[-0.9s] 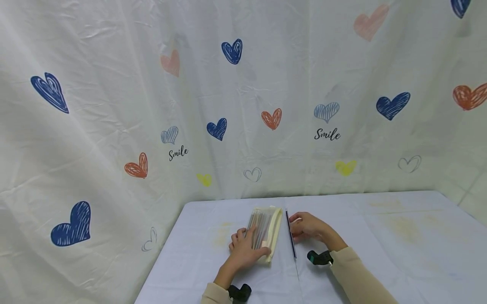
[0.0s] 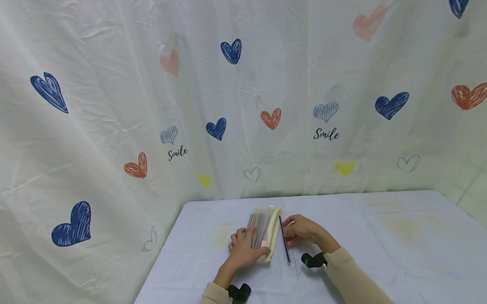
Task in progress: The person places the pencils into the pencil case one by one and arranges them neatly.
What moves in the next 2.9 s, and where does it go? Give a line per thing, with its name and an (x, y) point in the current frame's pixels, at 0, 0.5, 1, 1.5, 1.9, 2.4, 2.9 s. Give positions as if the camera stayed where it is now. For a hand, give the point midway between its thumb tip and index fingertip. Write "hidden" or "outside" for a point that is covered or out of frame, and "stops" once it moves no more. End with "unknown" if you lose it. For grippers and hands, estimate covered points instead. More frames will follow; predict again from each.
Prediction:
dark pencil: (285, 239) (278, 237) (274, 235) hidden hidden hidden hidden
right hand: (290, 233) (285, 228) (282, 228) (278, 229) (278, 229) (282, 227) (289, 227)

